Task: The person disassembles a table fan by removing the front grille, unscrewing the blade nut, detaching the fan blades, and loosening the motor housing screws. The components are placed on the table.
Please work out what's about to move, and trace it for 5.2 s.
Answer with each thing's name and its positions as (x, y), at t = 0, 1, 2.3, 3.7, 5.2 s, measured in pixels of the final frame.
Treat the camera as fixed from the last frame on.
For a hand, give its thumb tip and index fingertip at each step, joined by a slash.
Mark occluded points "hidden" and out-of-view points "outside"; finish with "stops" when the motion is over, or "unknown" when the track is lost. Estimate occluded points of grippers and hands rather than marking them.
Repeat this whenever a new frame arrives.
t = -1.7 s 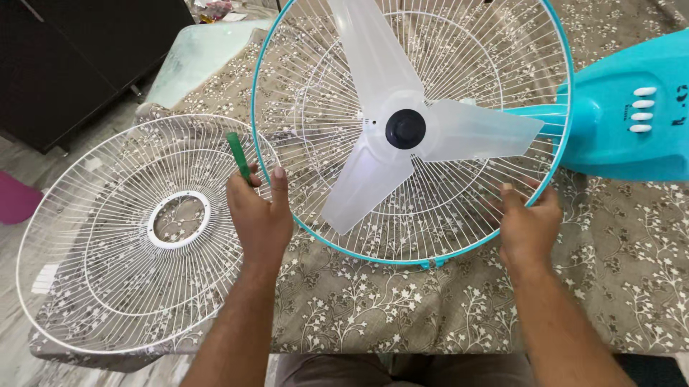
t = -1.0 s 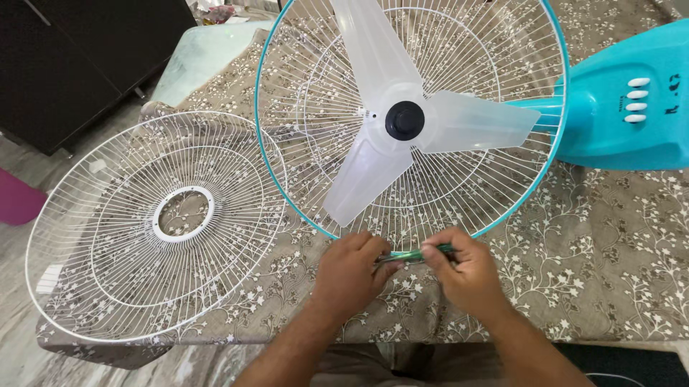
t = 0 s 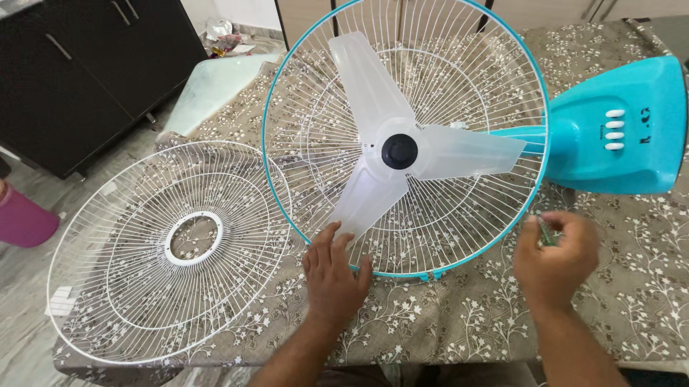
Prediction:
green screwdriver: (545, 231) (544, 247) stops
black blade nut: (399, 152) (396, 143) (393, 145) (389, 142) (387, 144)
left hand: (367, 258)/(348, 233) (426, 208)/(365, 161) (426, 219)/(363, 163) (391, 256)/(388, 226) (387, 256)/(385, 227)
right hand: (535, 222)/(545, 224) (378, 146)/(416, 154) (381, 148)/(410, 153) (397, 170)/(390, 137) (400, 155)/(389, 136)

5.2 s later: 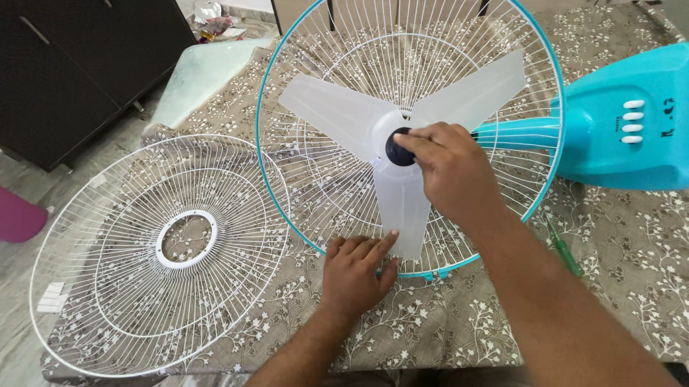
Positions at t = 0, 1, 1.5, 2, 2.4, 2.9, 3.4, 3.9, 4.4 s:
right hand: (410, 156)/(400, 136) (406, 173)/(412, 136) (408, 171)/(407, 135) (411, 174)/(407, 143) (389, 180)/(424, 149) (394, 176)/(428, 145) (396, 179)/(396, 132) (392, 177)/(427, 138) (391, 167)/(431, 151)

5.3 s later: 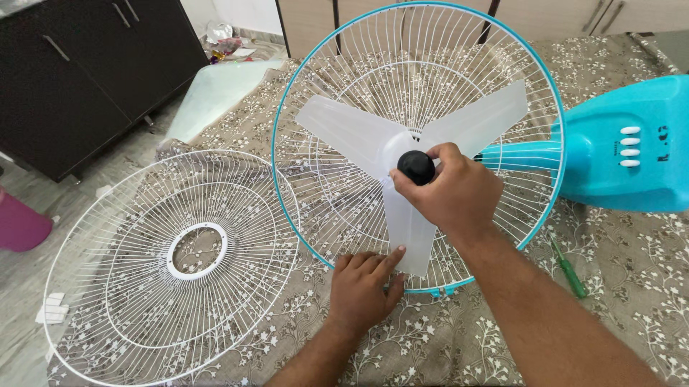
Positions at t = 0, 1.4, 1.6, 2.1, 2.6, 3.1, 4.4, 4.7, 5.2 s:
black blade nut: (416, 168) (394, 282) (325, 257) (253, 268) (249, 267) stops
translucent three-wing fan blade: (409, 159) (414, 168) (414, 168) (414, 168) (414, 168) (414, 168) (413, 162) (415, 159) (422, 175)
left hand: (401, 277)/(401, 247) (399, 293)/(392, 280) (331, 267)/(321, 251) (261, 277)/(250, 268) (295, 252)/(280, 241) (379, 200)/(373, 194) (412, 169)/(413, 169) (413, 173)/(411, 168) (416, 208)/(405, 189)
right hand: (395, 173)/(432, 156) (405, 306)/(422, 273) (407, 299)/(424, 268) (411, 297)/(424, 272) (422, 288)/(438, 265) (442, 191)/(438, 194) (421, 168)/(415, 169) (424, 168)/(416, 166) (436, 183)/(424, 178)

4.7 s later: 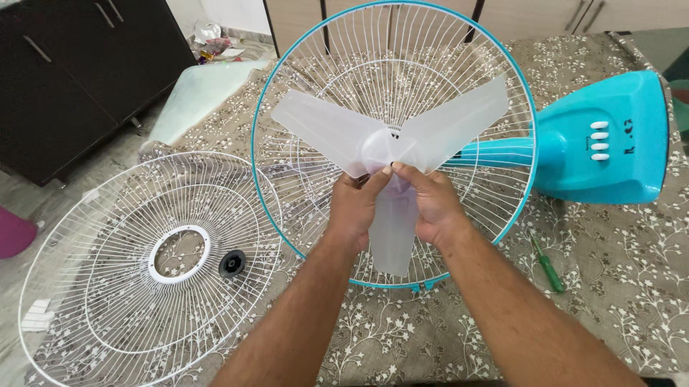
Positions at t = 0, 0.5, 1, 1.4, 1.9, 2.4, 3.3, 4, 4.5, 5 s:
translucent three-wing fan blade: (390, 158) (396, 173) (319, 177) (190, 201) (159, 254) (164, 257) (160, 250) stops
left hand: (388, 172)/(387, 168) (390, 206)/(380, 188) (308, 260)/(321, 260) (214, 278)/(181, 262) (176, 293)/(155, 288) (201, 279)/(163, 266) (304, 241)/(263, 223) (331, 263)/(308, 247) (335, 262)/(309, 231) (329, 269)/(311, 231)
right hand: (399, 167)/(392, 165) (409, 181)/(398, 177) (333, 216)/(333, 187) (262, 302)/(263, 277) (320, 287)/(325, 271) (342, 280)/(345, 266) (479, 247)/(488, 229) (489, 240)/(529, 226) (400, 191)/(407, 156) (383, 198)/(380, 156)

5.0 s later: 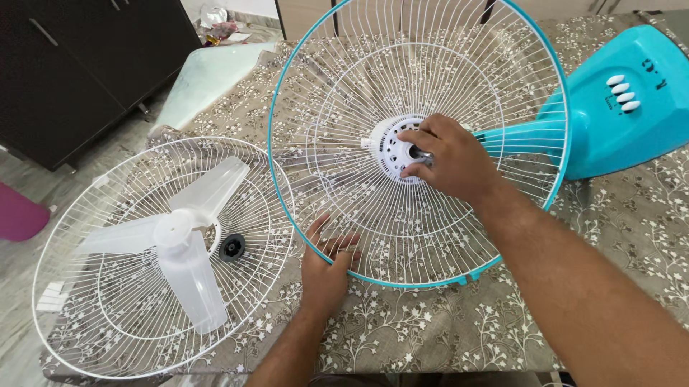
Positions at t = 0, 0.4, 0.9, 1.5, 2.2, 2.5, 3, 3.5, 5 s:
right hand: (403, 183)/(401, 139) (401, 183)/(405, 138) (404, 168)/(410, 139) (406, 173)/(404, 140) (408, 173)/(407, 144) (422, 178)/(402, 154) (392, 163)/(425, 144) (394, 165)/(414, 140) (407, 173)/(408, 142)

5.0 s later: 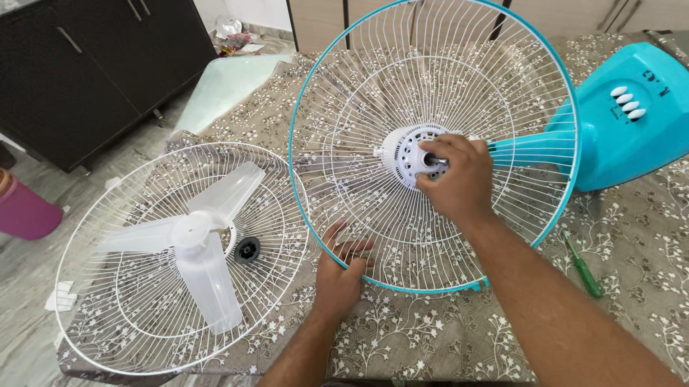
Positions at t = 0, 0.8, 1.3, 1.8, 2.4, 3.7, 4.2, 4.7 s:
right hand: (422, 179)/(424, 149) (411, 169)/(441, 146) (439, 174)/(441, 135) (409, 168)/(435, 145) (405, 174)/(443, 151) (426, 177)/(428, 146) (410, 168)/(442, 153) (429, 179)/(431, 140)

